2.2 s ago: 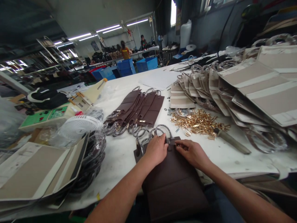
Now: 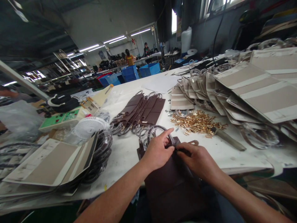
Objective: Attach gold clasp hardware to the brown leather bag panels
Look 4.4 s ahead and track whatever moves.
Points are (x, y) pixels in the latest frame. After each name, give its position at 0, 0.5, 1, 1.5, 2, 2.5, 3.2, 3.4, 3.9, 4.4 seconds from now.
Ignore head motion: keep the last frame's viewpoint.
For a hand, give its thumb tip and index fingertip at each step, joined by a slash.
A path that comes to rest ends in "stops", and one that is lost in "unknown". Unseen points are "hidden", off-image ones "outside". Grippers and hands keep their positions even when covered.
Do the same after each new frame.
brown leather bag panel with handles and beige backing: (172, 183) (170, 180) (168, 179) (168, 170) (170, 167) (167, 171) (164, 188) stops
small gold clasp: (178, 149) (176, 147) (172, 152) (173, 149) (173, 146) (173, 144) stops
small gold clasp: hidden hidden hidden hidden (169, 118) (170, 126) (159, 158) (159, 157) (163, 164) (163, 166)
left hand: (173, 149)/(174, 128) (171, 146)/(173, 127) (171, 148)/(173, 129) (164, 143)/(164, 128) (170, 173)/(170, 160) (162, 160)/(162, 147) (160, 161)/(162, 152) (162, 159)/(161, 152) (165, 169)/(166, 160) (165, 170)/(164, 163)
right hand: (180, 152)/(174, 150) (178, 150)/(174, 142) (172, 151)/(174, 145) (173, 146)/(173, 135) (169, 121)/(168, 120) (169, 127)/(170, 127) (162, 161)/(162, 159) (162, 160)/(162, 162) (164, 171)/(167, 174) (166, 172)/(164, 177)

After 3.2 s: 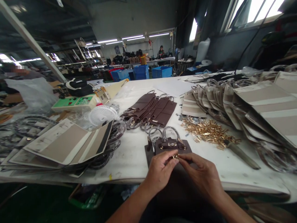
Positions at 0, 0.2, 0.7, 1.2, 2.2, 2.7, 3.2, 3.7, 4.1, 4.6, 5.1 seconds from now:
brown leather bag panel with handles and beige backing: (176, 187) (176, 187) (176, 187) (176, 187) (176, 187) (176, 177) (177, 177) (183, 179) stops
small gold clasp: (176, 157) (176, 155) (182, 163) (181, 165) (179, 160) (168, 143) (175, 145) (184, 144) (181, 143) (180, 145) (180, 145)
left hand: (178, 160)/(179, 151) (179, 158)/(176, 151) (186, 167)/(183, 160) (184, 168)/(181, 162) (179, 164)/(179, 158) (163, 154)/(154, 139) (163, 140)/(164, 140) (162, 138)/(168, 137) stops
right hand: (180, 160)/(178, 159) (179, 159)/(178, 161) (185, 169)/(186, 173) (185, 171)/(183, 175) (181, 163)/(176, 158) (169, 147)/(168, 147) (176, 146)/(173, 145) (187, 145)/(181, 143) (183, 145)/(179, 144) (182, 147)/(177, 147) (182, 148)/(178, 149)

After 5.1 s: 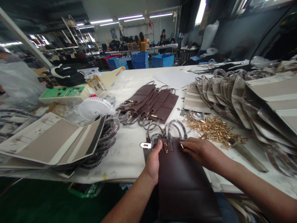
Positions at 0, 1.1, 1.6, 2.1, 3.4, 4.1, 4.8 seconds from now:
brown leather bag panel with handles and beige backing: (185, 183) (179, 178) (174, 188) (132, 162) (61, 139) stops
brown leather bag panel with handles and beige backing: hidden hidden hidden hidden (161, 183) (181, 177) (188, 190)
small gold clasp: (182, 146) (175, 147) hidden hidden hidden hidden hidden
right hand: (185, 149)/(180, 150) (180, 153)/(175, 145) unknown

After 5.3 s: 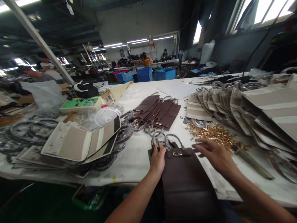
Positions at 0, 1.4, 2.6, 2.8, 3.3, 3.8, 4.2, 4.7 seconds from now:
brown leather bag panel with handles and beige backing: (186, 187) (171, 180) (170, 178) (170, 176) (184, 171) (195, 165) (189, 173) (192, 174)
small gold clasp: hidden hidden hidden hidden hidden (205, 139) (197, 152) (194, 150)
left hand: (164, 147)/(165, 148) (161, 153)/(164, 151) (164, 155)/(165, 152) (163, 155)/(166, 152) (163, 150)/(162, 149) (174, 148)/(176, 143) (179, 151)/(178, 151) (185, 139)/(187, 139)
right hand: (194, 146)/(192, 143) (170, 156)/(170, 153) (167, 155)/(166, 155) (169, 154)/(167, 148) (184, 147)/(182, 148) (204, 142)/(204, 145) (198, 153)/(198, 153) (181, 155)/(181, 157)

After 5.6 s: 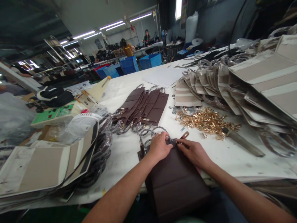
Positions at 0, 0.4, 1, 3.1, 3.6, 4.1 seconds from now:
brown leather bag panel with handles and beige backing: (175, 178) (178, 181) (176, 184) hidden hidden (175, 201)
small gold clasp: (177, 142) (181, 144) (183, 147) hidden hidden (175, 163)
left hand: (171, 146)/(169, 137) (173, 146)/(171, 136) (175, 150)/(170, 144) unknown
right hand: (179, 144)/(175, 141) (181, 144)/(178, 142) (183, 148)/(179, 148) unknown

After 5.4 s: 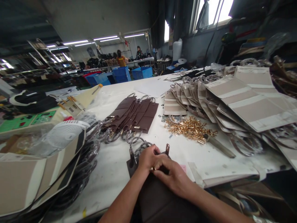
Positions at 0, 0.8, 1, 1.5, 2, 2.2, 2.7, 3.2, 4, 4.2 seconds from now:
brown leather bag panel with handles and beige backing: (165, 198) (169, 202) (169, 203) (167, 197) (167, 201) (167, 201) (165, 197) (163, 195) (172, 195) (172, 199)
small gold clasp: (153, 168) (167, 156) (167, 157) (165, 159) (164, 160) (163, 162) (161, 166) (162, 158) (173, 156) (176, 157)
left hand: (163, 155)/(159, 155) (162, 158)/(161, 155) (162, 158)/(161, 155) (160, 157)/(160, 155) (161, 157)/(159, 157) (160, 157)/(158, 158) (160, 158)/(157, 159) (158, 157)/(154, 162) (151, 168)/(140, 154) (150, 163)/(141, 151)
right hand: (157, 169)/(157, 170) (169, 159)/(168, 157) (168, 159)/(167, 159) (167, 160)/(163, 157) (167, 162)/(165, 161) (166, 161)/(164, 162) (166, 161)/(163, 162) (162, 161)/(162, 156) (173, 159)/(172, 150) (177, 160)/(176, 149)

